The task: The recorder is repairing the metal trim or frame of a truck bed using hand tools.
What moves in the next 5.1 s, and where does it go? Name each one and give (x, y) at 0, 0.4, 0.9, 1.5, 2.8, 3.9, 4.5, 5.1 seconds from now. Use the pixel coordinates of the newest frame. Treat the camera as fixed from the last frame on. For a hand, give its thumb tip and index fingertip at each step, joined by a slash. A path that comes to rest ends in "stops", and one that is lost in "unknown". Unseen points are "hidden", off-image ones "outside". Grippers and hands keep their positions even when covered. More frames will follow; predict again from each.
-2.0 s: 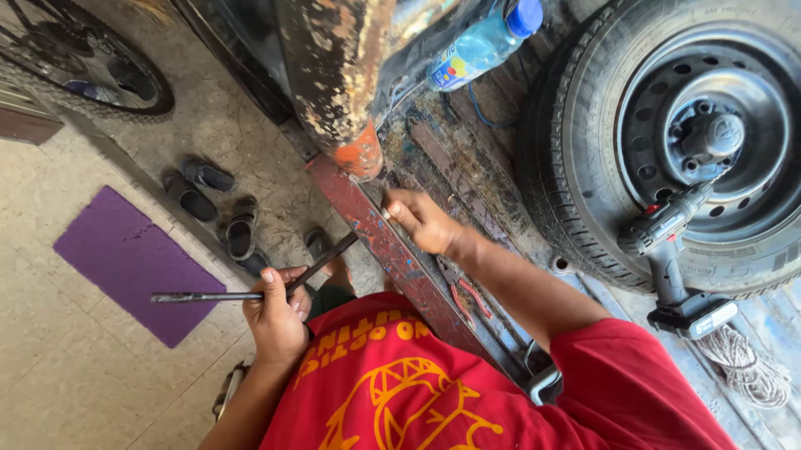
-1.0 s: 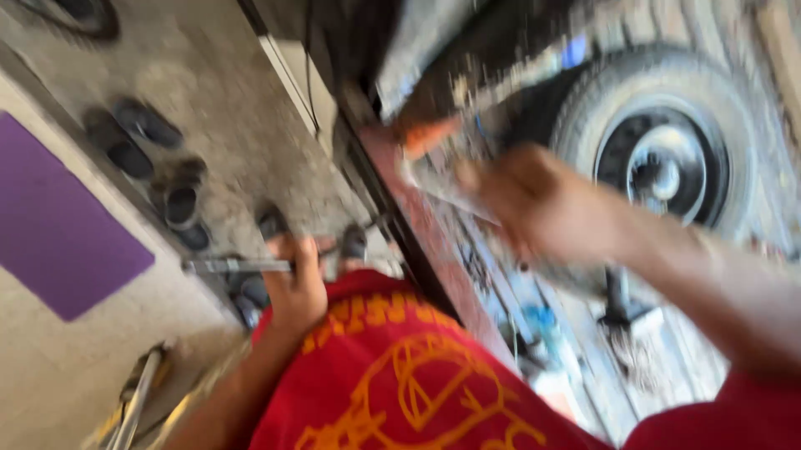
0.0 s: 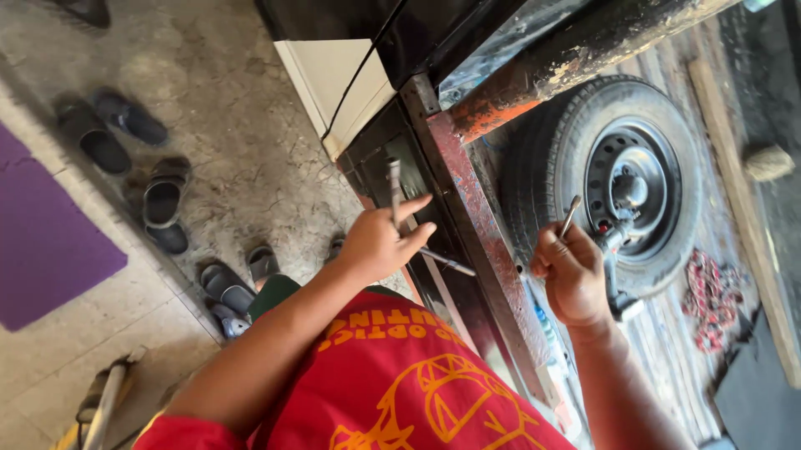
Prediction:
Y-shaped socket wrench: (400, 238) (409, 207) (410, 186) (368, 200) (366, 227) (360, 228) (356, 233) (359, 236)
small silver combination wrench: (567, 222) (550, 278) (527, 303) (529, 293) (528, 201) (481, 201) (457, 189) (464, 188)
left hand: (431, 230)/(429, 198) (437, 196)/(428, 194) (440, 176)/(427, 176) (397, 204)/(393, 202) (378, 208)/(387, 207) (366, 199)/(382, 215) (358, 200)/(371, 224) (361, 209)/(370, 227)
right hand: (552, 233)/(544, 236) (528, 284)/(524, 288) (502, 305)/(498, 307) (511, 299)/(505, 297) (533, 211)/(522, 209) (489, 207)/(479, 199) (469, 187)/(455, 204) (475, 192)/(463, 194)

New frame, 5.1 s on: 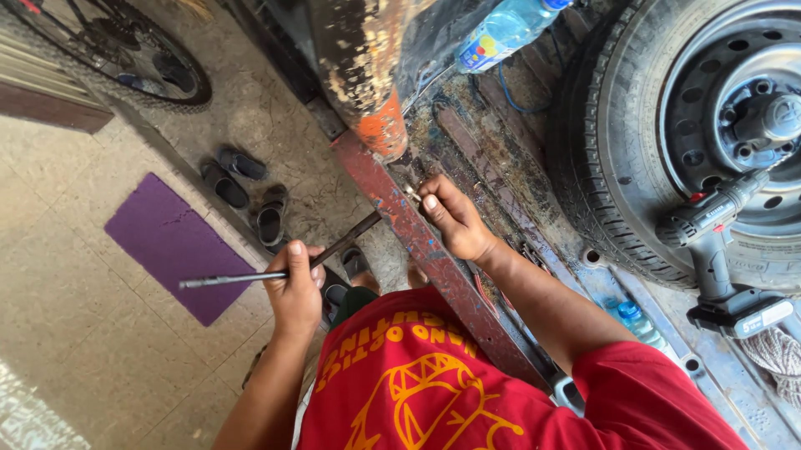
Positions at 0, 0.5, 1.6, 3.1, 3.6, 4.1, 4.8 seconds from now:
Y-shaped socket wrench: (300, 270) (315, 272) (324, 275) (335, 272) (307, 267) (287, 256) (271, 252)
small silver combination wrench: (417, 198) (422, 197) (442, 204) (456, 218) (411, 196) (461, 161) (566, 238)
left hand: (296, 244)/(317, 257) (326, 253)/(329, 245) (339, 255)/(345, 245) (348, 275)/(361, 255) (328, 262)/(331, 244) (298, 247)/(313, 228) (288, 243)/(308, 227)
right hand: (427, 201)/(421, 203) (431, 203)/(426, 206) (439, 210)/(442, 215) (455, 223)/(481, 253) (416, 197)/(436, 211) (476, 178)/(475, 192) (538, 241)/(534, 258)

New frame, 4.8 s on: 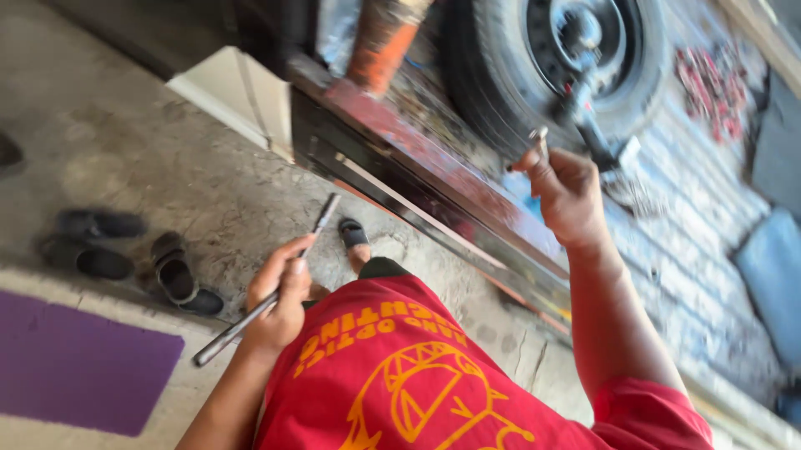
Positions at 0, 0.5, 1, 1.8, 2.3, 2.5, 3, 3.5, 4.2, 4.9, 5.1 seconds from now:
Y-shaped socket wrench: (285, 283) (334, 276) (436, 263) (699, 198) outside outside outside (559, 2) (588, 6) stops
small silver combination wrench: (542, 148) (542, 211) (520, 224) (531, 139) (658, 145) (637, 142) (518, 82) (484, 114) (444, 153) (444, 154) (485, 122)
left hand: (301, 264)/(311, 241) (319, 265)/(323, 239) (375, 263)/(373, 233) (547, 278)/(511, 237) (792, 104)/(648, 49) (738, 86)/(638, 44) (614, 203)/(599, 164) (531, 241)/(516, 212) (552, 245)/(536, 215) (555, 244)/(537, 217) (556, 239)/(541, 210)
right hand: (525, 158)/(519, 176) (527, 223)/(536, 202) (518, 233)/(535, 222) (522, 147)/(518, 164) (660, 167)/(621, 144) (631, 167)/(613, 164) (507, 31)/(513, 40) (517, 25)/(523, 30) (453, 160)/(441, 153) (462, 161)/(445, 151) (481, 147)/(473, 137)

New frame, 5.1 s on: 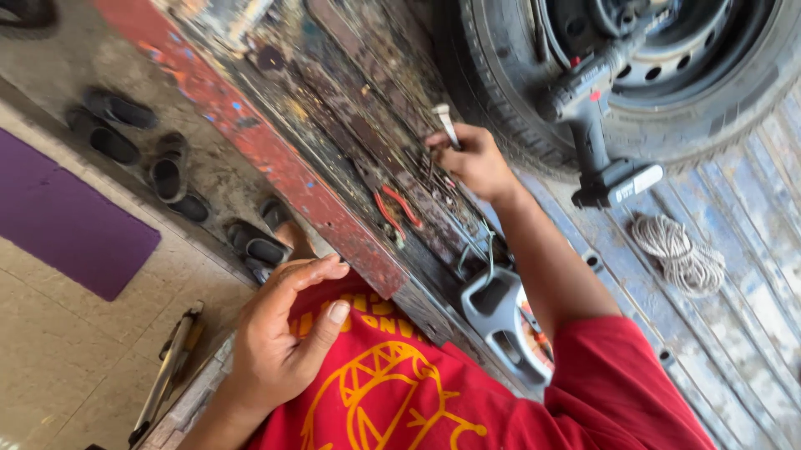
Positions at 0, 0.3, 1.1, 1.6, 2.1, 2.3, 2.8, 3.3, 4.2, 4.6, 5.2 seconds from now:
small silver combination wrench: (449, 130) (466, 148) (439, 196) (432, 205) (442, 202) (459, 194) (476, 217) (462, 236) (469, 233) (446, 234) (438, 223)
long metal bolt: hidden (407, 194) (375, 243) (370, 248) (380, 231) (389, 222) (420, 243) (421, 259) (418, 265) (400, 269) (394, 260)
left hand: (339, 301)/(332, 260) (357, 284)/(339, 235) (358, 268)/(347, 250) (349, 267)/(339, 252) (261, 236)/(267, 235) (254, 258)/(225, 219) (337, 302)/(307, 258) (343, 291)/(331, 256) (271, 285)/(261, 252) (318, 304)/(325, 290) (310, 321)/(334, 291)
right hand: (438, 158)/(430, 144) (429, 191)/(430, 171) (405, 246)/(405, 226) (400, 250)/(397, 233) (404, 248)/(403, 228) (416, 235)/(413, 214) (444, 242)/(437, 227) (441, 252)/(437, 238) (445, 261)/(437, 249) (424, 263)/(414, 252) (413, 253)/(405, 243)

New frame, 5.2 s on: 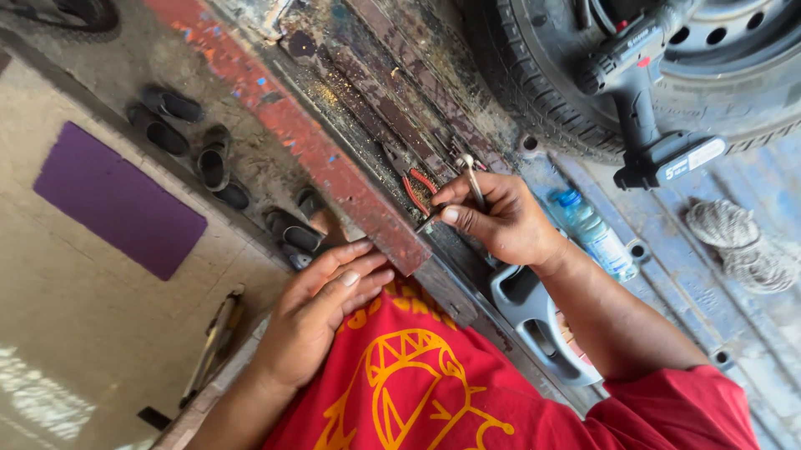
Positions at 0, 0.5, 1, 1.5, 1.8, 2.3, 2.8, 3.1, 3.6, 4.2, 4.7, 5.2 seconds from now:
small silver combination wrench: (474, 185) (485, 179) (503, 198) (560, 229) (582, 212) (546, 216) (518, 219) (491, 209) (455, 213) (513, 182) (495, 188) (473, 204)
long metal bolt: (428, 221) (446, 210) (473, 203) hidden hidden hidden (453, 229) (430, 223) (407, 238) (451, 207) (421, 231) (359, 237)
left hand: (343, 272)/(367, 248) (350, 283)/(369, 243) (326, 285)/(343, 255) (331, 265)/(346, 242) (337, 264)/(352, 249) (321, 270)/(339, 253) (315, 275)/(331, 244) (349, 264)/(351, 241) (358, 269)/(356, 237) (438, 232)/(429, 201) (421, 241)/(411, 228) (370, 241)/(355, 226)
right hand: (448, 215)/(439, 205) (463, 204)/(456, 196) (493, 207)/(479, 202) (552, 243)/(532, 236) (577, 235)/(549, 221) (567, 257)/(550, 247) (484, 232)/(480, 222) (458, 230)/(452, 217) (430, 229)/(423, 223) (470, 214)/(467, 195) (482, 194)/(481, 197) (494, 210)/(493, 207)

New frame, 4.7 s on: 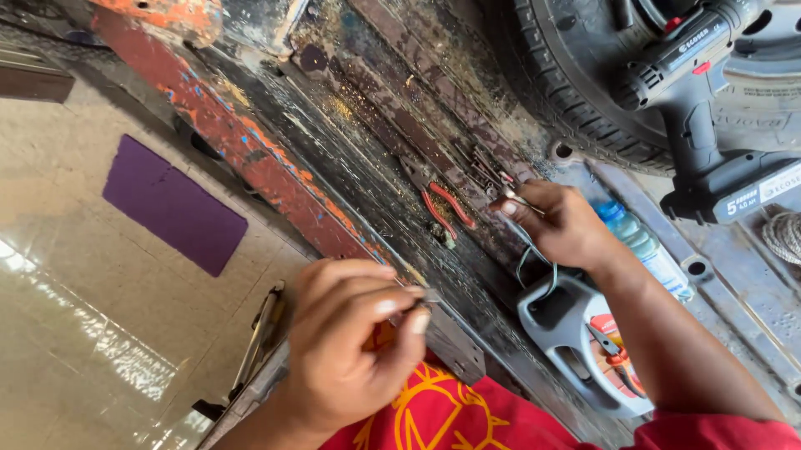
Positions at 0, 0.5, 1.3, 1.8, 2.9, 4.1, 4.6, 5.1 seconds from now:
small silver combination wrench: (522, 201) (501, 206) (508, 239) (481, 257) (466, 284) (541, 214) (515, 213) (509, 221)
long metal bolt: (423, 297) (352, 303) (394, 304) (333, 304) (364, 315) (445, 263) (433, 260) (429, 266)
small dark washer: hidden hidden (420, 277) (403, 291) (392, 307) (464, 241) (452, 238) (447, 247)
left hand: (423, 308)/(409, 297) (367, 303)/(346, 293) (385, 319)/(375, 306) (343, 321)/(336, 304) (363, 336)/(362, 316) (360, 335)/(350, 288) (382, 321)/(344, 284) (381, 321)/(377, 272)
right hand: (507, 209)/(506, 211) (525, 212)/(524, 208) (439, 280)/(446, 267) (415, 298)/(417, 278) (403, 323)/(401, 297) (468, 257)/(480, 237) (462, 252)/(468, 235) (456, 262)/(461, 244)

